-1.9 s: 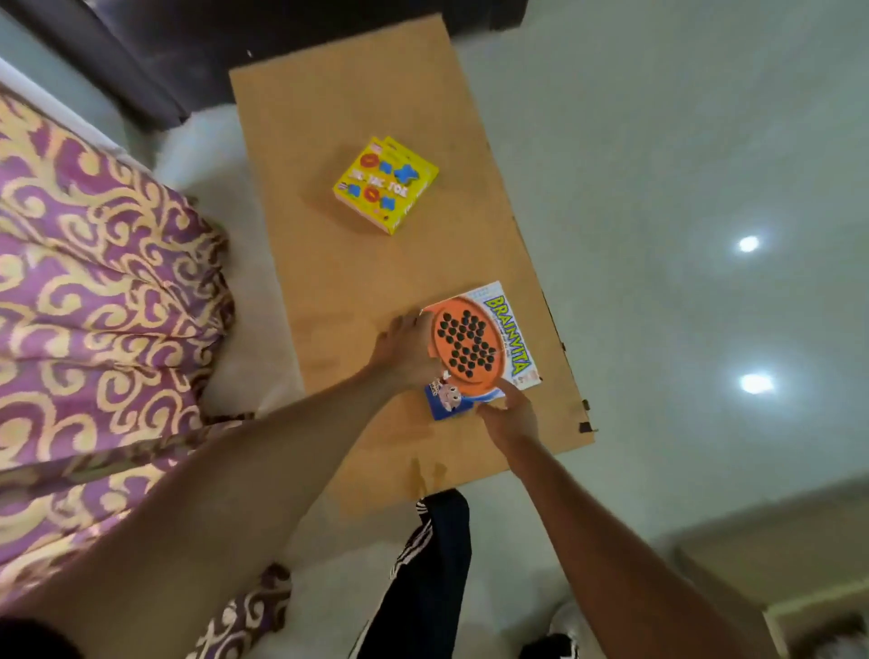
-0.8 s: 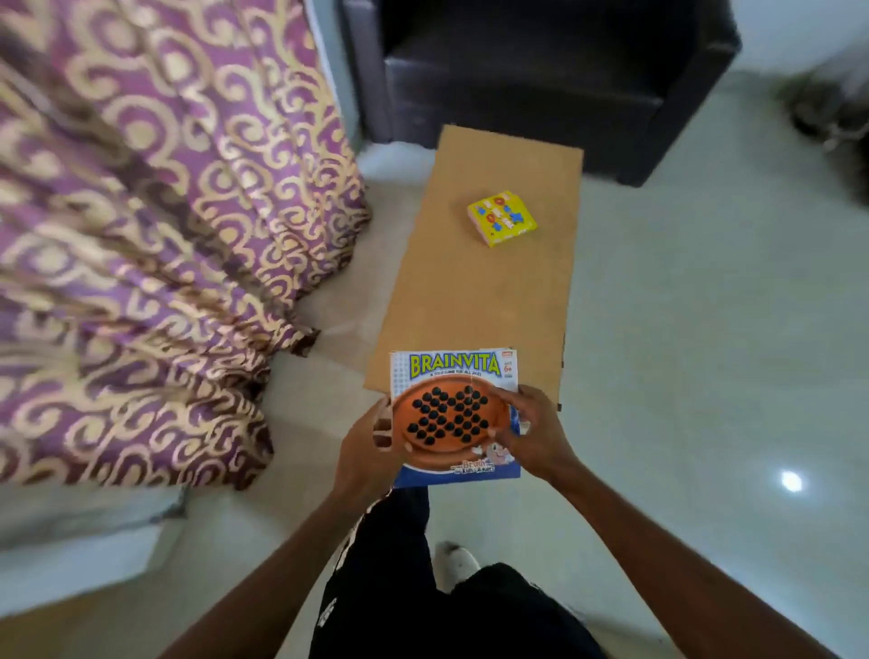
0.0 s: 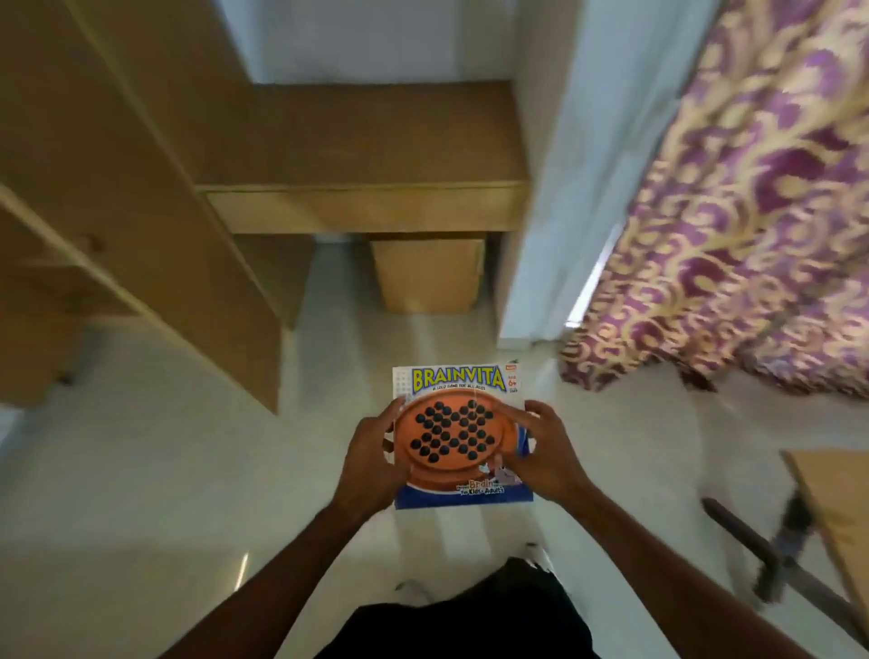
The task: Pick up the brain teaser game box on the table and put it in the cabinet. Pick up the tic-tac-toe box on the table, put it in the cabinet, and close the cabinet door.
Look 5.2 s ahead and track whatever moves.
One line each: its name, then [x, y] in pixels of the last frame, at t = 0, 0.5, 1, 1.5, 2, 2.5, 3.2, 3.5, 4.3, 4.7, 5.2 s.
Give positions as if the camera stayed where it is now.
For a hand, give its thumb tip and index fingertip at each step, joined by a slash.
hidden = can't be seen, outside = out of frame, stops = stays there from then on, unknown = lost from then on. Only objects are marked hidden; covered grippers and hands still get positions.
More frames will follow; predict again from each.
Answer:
Brainvita game box: [460, 433] [104, 460] outside outside outside outside outside outside hidden hidden hidden
left hand: [424, 454]/[408, 398] [66, 518]/[15, 482] outside outside outside outside outside outside outside outside outside
right hand: [489, 460]/[491, 412] [147, 454]/[129, 411] outside outside outside outside outside outside outside outside outside

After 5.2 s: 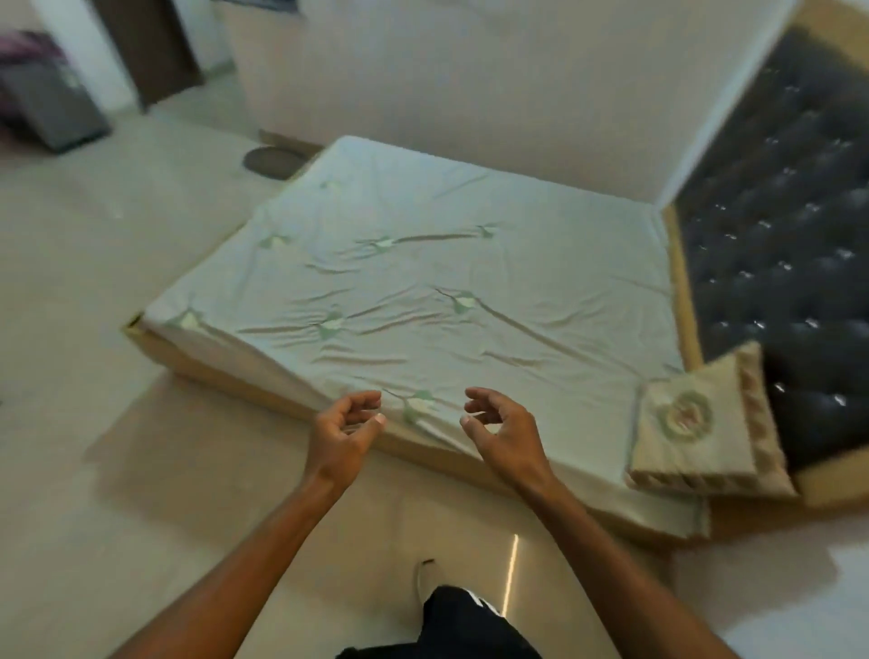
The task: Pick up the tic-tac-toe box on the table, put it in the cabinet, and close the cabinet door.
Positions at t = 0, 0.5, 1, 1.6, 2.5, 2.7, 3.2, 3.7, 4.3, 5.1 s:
left hand: [383, 420]/[381, 398] [123, 375]/[111, 364] outside outside outside outside outside outside outside outside/[13, 357]
right hand: [464, 422]/[465, 394] [202, 316]/[193, 302] outside outside outside outside outside outside outside outside

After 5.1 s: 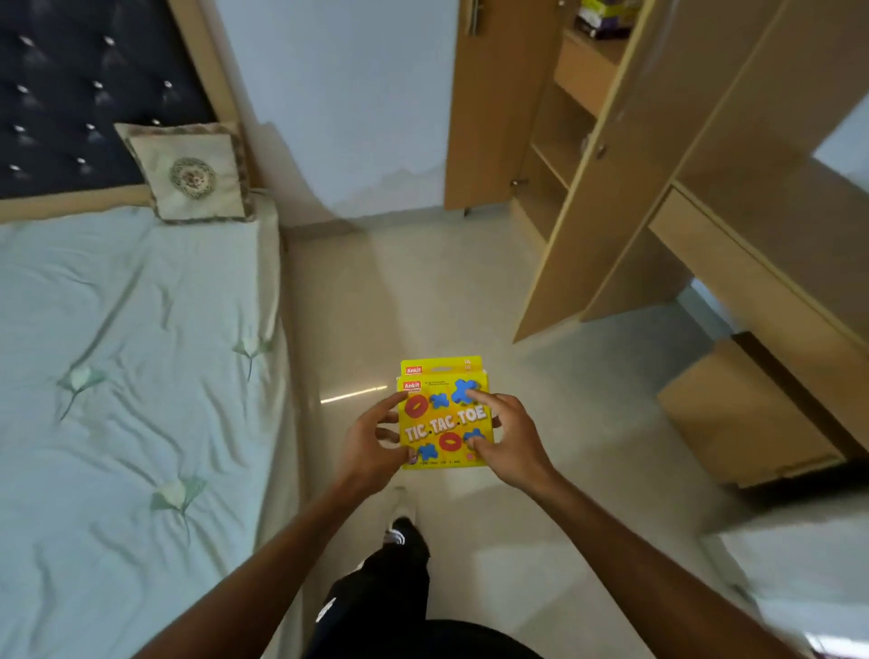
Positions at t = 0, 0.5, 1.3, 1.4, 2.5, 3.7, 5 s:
yellow tic-tac-toe box: [444, 413] [403, 231] [445, 94] [460, 85] outside outside outside
left hand: [412, 457]/[408, 397] [379, 245]/[375, 211] [426, 91]/[429, 72] [439, 83]/[446, 64] outside [596, 5]/[600, 1] [545, 52]/[555, 43]
right hand: [470, 444]/[468, 393] [421, 239]/[420, 209] [451, 99]/[460, 81] [465, 89]/[476, 72] outside outside [567, 62]/[579, 53]

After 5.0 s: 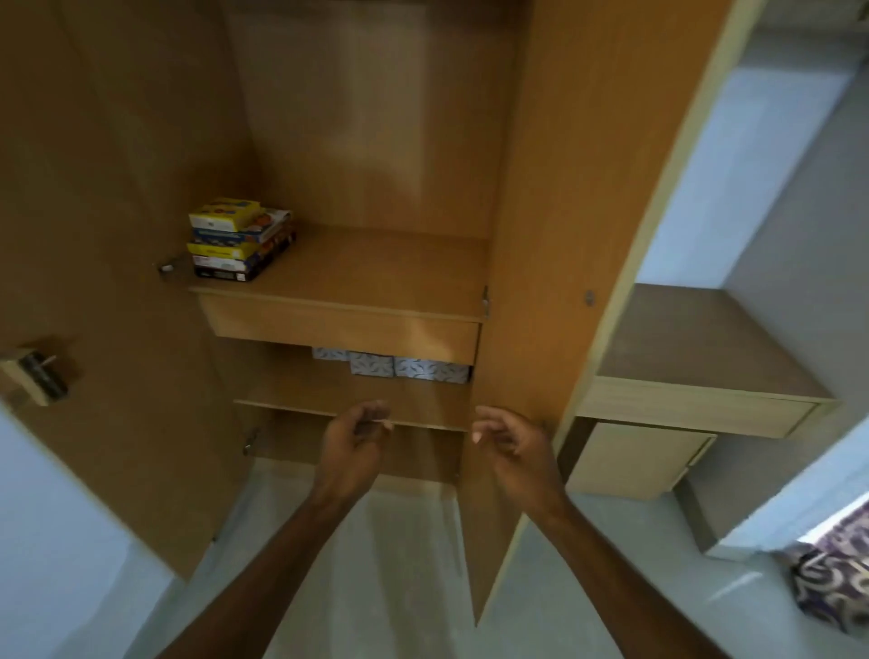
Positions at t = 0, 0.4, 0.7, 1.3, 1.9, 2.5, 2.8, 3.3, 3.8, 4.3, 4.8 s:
wooden cabinet door with handle and keyhole: [577, 258] [598, 258] [562, 256] [389, 171] [341, 138] [325, 125] [179, 247] stops
wooden cabinet door with lock and poster: [95, 299] [95, 299] [95, 299] [95, 299] [95, 299] [95, 299] [95, 299] [95, 299] outside [116, 178] [189, 155]
left hand: [388, 425]/[391, 403] [582, 393]/[582, 358] [529, 393]/[536, 360] [291, 263]/[311, 267] [274, 195]/[305, 211] [282, 211]/[292, 218] [188, 305]/[191, 291] outside outside [175, 259]/[177, 256] [281, 217]/[277, 216]
right hand: [475, 433]/[475, 409] [607, 367]/[600, 353] [552, 365]/[547, 356] [319, 287]/[330, 290] [308, 228]/[315, 232] [318, 236]/[317, 234] [259, 284]/[257, 277] outside [21, 302]/[52, 277] [190, 267]/[218, 250] [288, 216]/[335, 183]

